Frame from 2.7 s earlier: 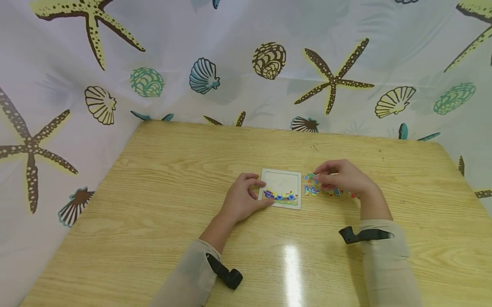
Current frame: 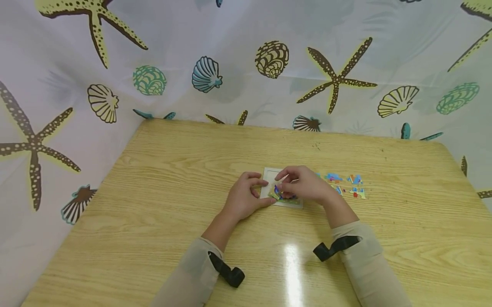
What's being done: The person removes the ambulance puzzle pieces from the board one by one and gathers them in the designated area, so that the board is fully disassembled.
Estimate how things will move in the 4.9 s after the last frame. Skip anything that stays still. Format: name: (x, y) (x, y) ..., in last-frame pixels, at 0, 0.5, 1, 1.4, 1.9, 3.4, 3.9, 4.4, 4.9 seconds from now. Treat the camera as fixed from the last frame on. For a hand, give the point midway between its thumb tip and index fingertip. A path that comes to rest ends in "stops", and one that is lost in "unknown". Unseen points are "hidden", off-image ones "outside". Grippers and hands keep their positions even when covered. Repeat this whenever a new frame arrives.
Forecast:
purple and yellow puzzle piece: (275, 192) (291, 192) (310, 198) (314, 203) stops
right hand: (262, 181) (276, 184) (293, 190) (297, 196) (295, 190) (270, 192) (270, 193) (270, 193) (272, 189)

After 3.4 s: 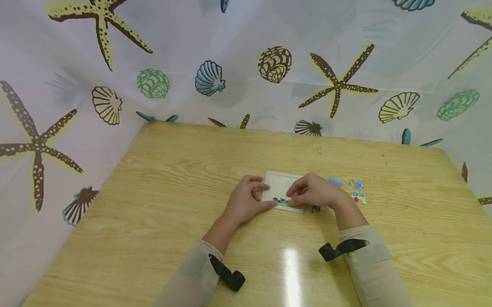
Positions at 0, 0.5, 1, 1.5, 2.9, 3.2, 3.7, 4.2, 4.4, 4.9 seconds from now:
puzzle piece with blue wheel and dark blue tab: (282, 201) (282, 201) (282, 200) (284, 197) (324, 204) (333, 206) (338, 208) stops
right hand: (272, 196) (271, 196) (271, 196) (273, 192) (306, 196) (315, 199) (320, 203) (310, 193) (303, 189) (284, 189)

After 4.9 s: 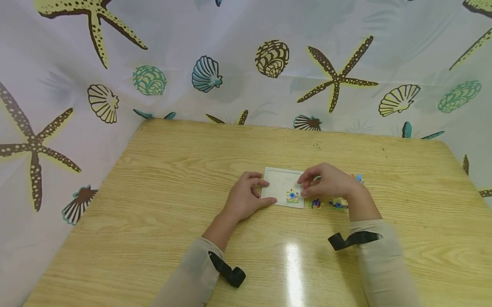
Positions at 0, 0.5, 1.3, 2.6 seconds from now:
yellow-green corner puzzle piece with blue wheel: (293, 196) (292, 197) (294, 196) (340, 195)
right hand: (283, 185) (274, 190) (277, 189) (319, 189)

